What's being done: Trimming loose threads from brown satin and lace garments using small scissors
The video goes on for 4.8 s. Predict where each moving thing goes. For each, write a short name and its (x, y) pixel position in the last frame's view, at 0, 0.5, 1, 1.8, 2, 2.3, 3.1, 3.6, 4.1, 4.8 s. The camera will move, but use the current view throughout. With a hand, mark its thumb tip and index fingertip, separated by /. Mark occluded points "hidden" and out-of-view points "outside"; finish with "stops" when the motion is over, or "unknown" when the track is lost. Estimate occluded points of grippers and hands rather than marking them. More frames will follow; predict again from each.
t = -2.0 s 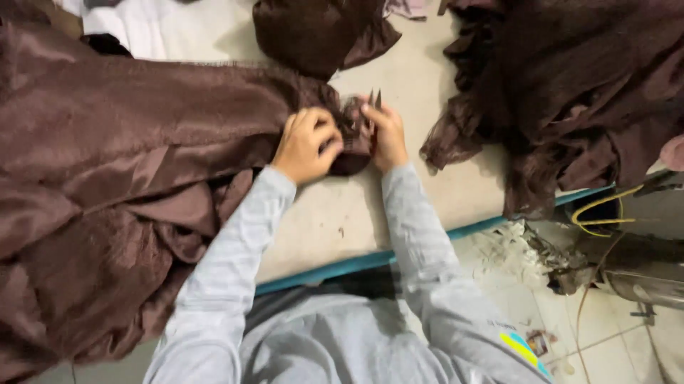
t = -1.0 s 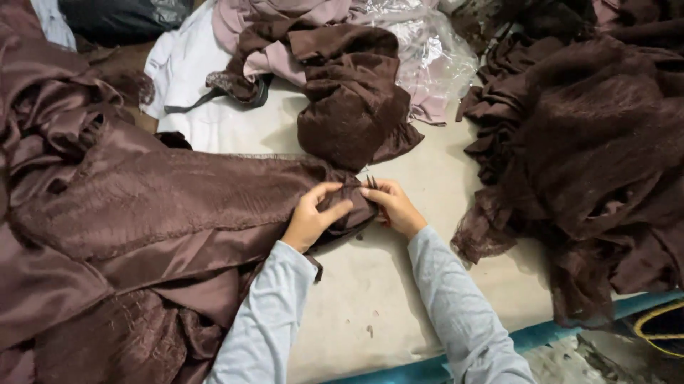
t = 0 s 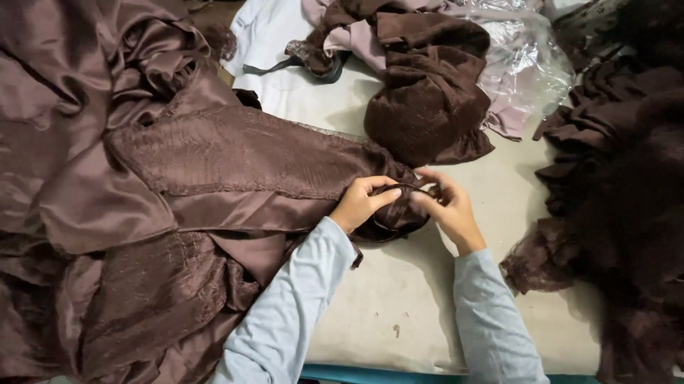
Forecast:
small thread scissors: (436, 193) (502, 182) (438, 204) (510, 192) (510, 187) (520, 186) (551, 182) (428, 212) (401, 223) (543, 185)
brown satin and lace dress: (203, 208) (222, 200) (219, 201) (219, 199) (218, 195) (220, 203) (223, 203) (235, 204) (251, 200) (240, 207)
left hand: (400, 194)/(404, 187) (324, 171)/(342, 154) (331, 180)/(347, 168) (323, 196)/(332, 191) (327, 192)/(334, 190) (353, 205)/(356, 196) (323, 184)/(330, 186) (346, 199)/(351, 198) (347, 199)/(356, 194) (313, 162)/(317, 158)
right hand: (412, 196)/(418, 170) (487, 172)/(486, 178) (413, 201)/(412, 193) (488, 197)/(491, 198) (495, 179)/(494, 166) (375, 218)/(394, 167) (545, 172)/(553, 164) (401, 203)/(413, 170) (384, 211)/(381, 212) (527, 171)/(522, 183)

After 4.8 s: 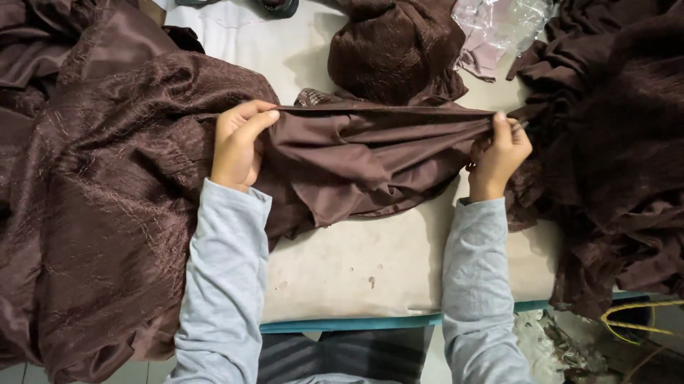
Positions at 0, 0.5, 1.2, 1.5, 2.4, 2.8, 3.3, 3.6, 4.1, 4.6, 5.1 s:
small thread scissors: (517, 127) (491, 151) (437, 151) (430, 155) (600, 162) (496, 171) (503, 179) (450, 223) (568, 259) (625, 194) (524, 201)
brown satin and lace dress: (192, 171) (188, 173) (200, 168) (198, 169) (209, 120) (185, 167) (176, 190) (189, 216) (152, 230) (215, 206) (210, 194)
left hand: (272, 113)/(276, 108) (283, 120)/(286, 120) (301, 129)/(303, 139) (299, 130)/(301, 139) (217, 198)/(235, 181) (242, 202)/(254, 200) (244, 217)/(256, 211) (281, 248)/(291, 239) (258, 215)/(262, 208) (194, 238)/(188, 211) (200, 228)/(214, 231)
right hand: (501, 113)/(496, 125) (491, 125)/(522, 100) (434, 136)/(423, 110) (425, 140)/(414, 114) (588, 138)/(577, 157) (480, 156)/(481, 159) (501, 165)/(508, 157) (427, 196)/(435, 173) (497, 228)/(517, 241) (594, 167)/(586, 210) (497, 181)/(498, 191)

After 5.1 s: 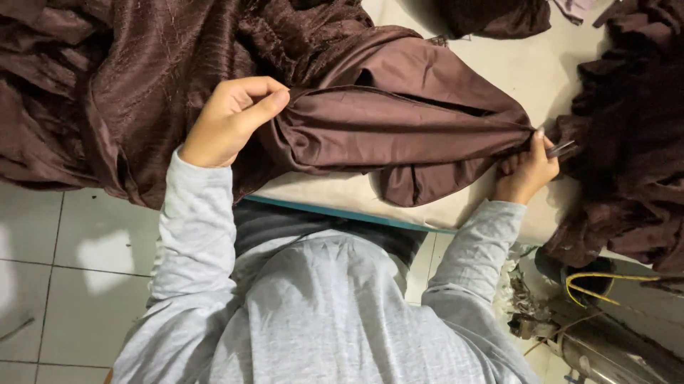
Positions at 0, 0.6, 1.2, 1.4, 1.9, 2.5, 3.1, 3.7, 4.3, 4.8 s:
small thread scissors: (559, 149) (385, 144) (429, 121) (428, 122) (429, 130) (411, 166) (442, 173) (525, 175) (452, 192) (459, 111)
brown satin and lace dress: (278, 69) (276, 78) (260, 94) (246, 117) (264, 124) (272, 116) (281, 112) (294, 113) stops
left hand: (286, 93)/(294, 101) (322, 140)/(335, 118) (341, 147)/(339, 119) (325, 121)/(324, 139) (349, 138)/(348, 149) (351, 124)/(315, 154) (349, 118)/(310, 155) (375, 154)/(383, 151) (349, 191)/(346, 187) (346, 192)/(333, 187)
right hand: (541, 126)/(538, 135) (349, 142)/(356, 98) (396, 103)/(400, 129) (401, 109)/(414, 135) (402, 119)/(409, 140) (361, 173)/(396, 132) (415, 154)/(416, 160) (517, 150)/(512, 147) (417, 187)/(424, 173) (453, 124)/(460, 133)

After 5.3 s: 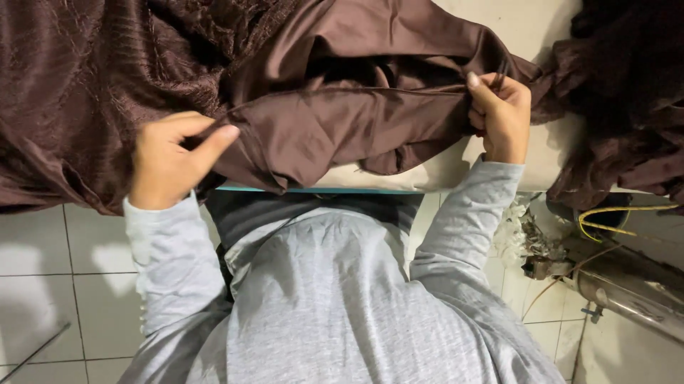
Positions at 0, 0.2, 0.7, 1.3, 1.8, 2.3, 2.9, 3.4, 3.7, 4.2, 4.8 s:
small thread scissors: (499, 84) (501, 86) (485, 102) (485, 100) (477, 141) (479, 142) (418, 134) (437, 133) (458, 141) (456, 122) (431, 134)
left hand: (234, 129)/(228, 132) (194, 117)/(191, 118) (200, 110)/(195, 124) (202, 115)/(192, 87) (439, 143)/(450, 118) (389, 113)/(397, 124) (399, 116)/(404, 122) (398, 116)/(404, 125) (390, 111)/(400, 129) (402, 126)/(409, 125) (417, 125)/(426, 123)
right hand: (470, 77)/(476, 91) (474, 81)/(479, 98) (452, 94)/(459, 78) (461, 87)/(462, 99) (459, 118)/(453, 120) (465, 127)/(457, 103) (407, 137)/(430, 118) (425, 132)/(444, 111) (433, 127)/(458, 96) (425, 114)/(425, 106) (425, 138)/(443, 119)

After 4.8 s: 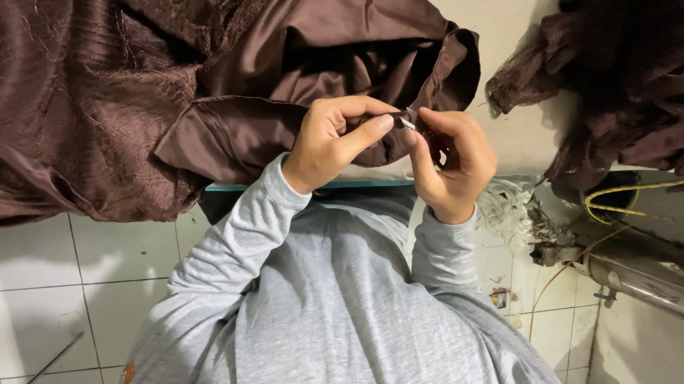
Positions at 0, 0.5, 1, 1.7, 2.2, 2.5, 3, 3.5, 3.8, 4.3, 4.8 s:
small thread scissors: (413, 124) (412, 121) (411, 124) (410, 123) (424, 125) (436, 144) (435, 151) (396, 149) (479, 110) (592, 56) hidden
brown satin and lace dress: (235, 91) (236, 91) (235, 91) (235, 91) (233, 94) (228, 94) (233, 95) (204, 96) (231, 93) (228, 95) (221, 92)
left hand: (395, 115)/(405, 113) (388, 125)/(402, 114) (385, 126)/(402, 111) (380, 125)/(400, 113) (379, 130)/(395, 117) (371, 122)/(381, 132) (367, 126)/(379, 142) (359, 148)/(349, 140) (242, 171)/(259, 157) (242, 162)/(241, 145) (263, 168)/(276, 157)
right hand: (407, 128)/(423, 108) (413, 118)/(416, 114) (409, 126)/(421, 109) (412, 121)/(416, 115) (424, 125)/(432, 105) (409, 117)/(408, 122) (396, 131)/(405, 127) (382, 161)/(365, 151) (601, 77)/(599, 76) (557, 43)/(570, 69) (464, 85)/(548, 21)

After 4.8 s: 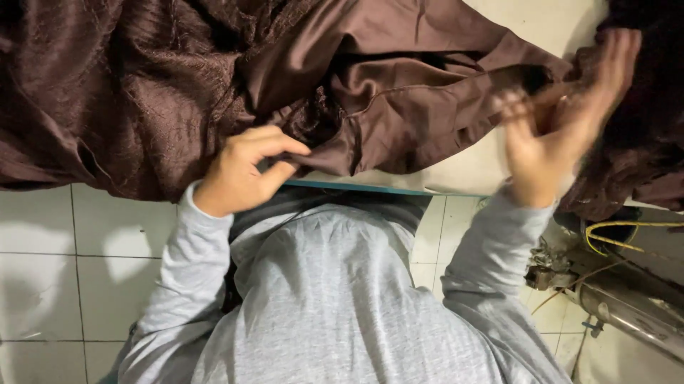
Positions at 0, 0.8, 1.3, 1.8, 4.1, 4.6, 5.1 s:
small thread scissors: hidden hidden outside (657, 58) hidden hidden hidden
brown satin and lace dress: (262, 80) (282, 74) (280, 72) (273, 66) hidden hidden outside
left hand: (292, 161)/(307, 152) (358, 132)/(374, 111) (337, 153)/(348, 126) (331, 112)/(328, 97) unknown

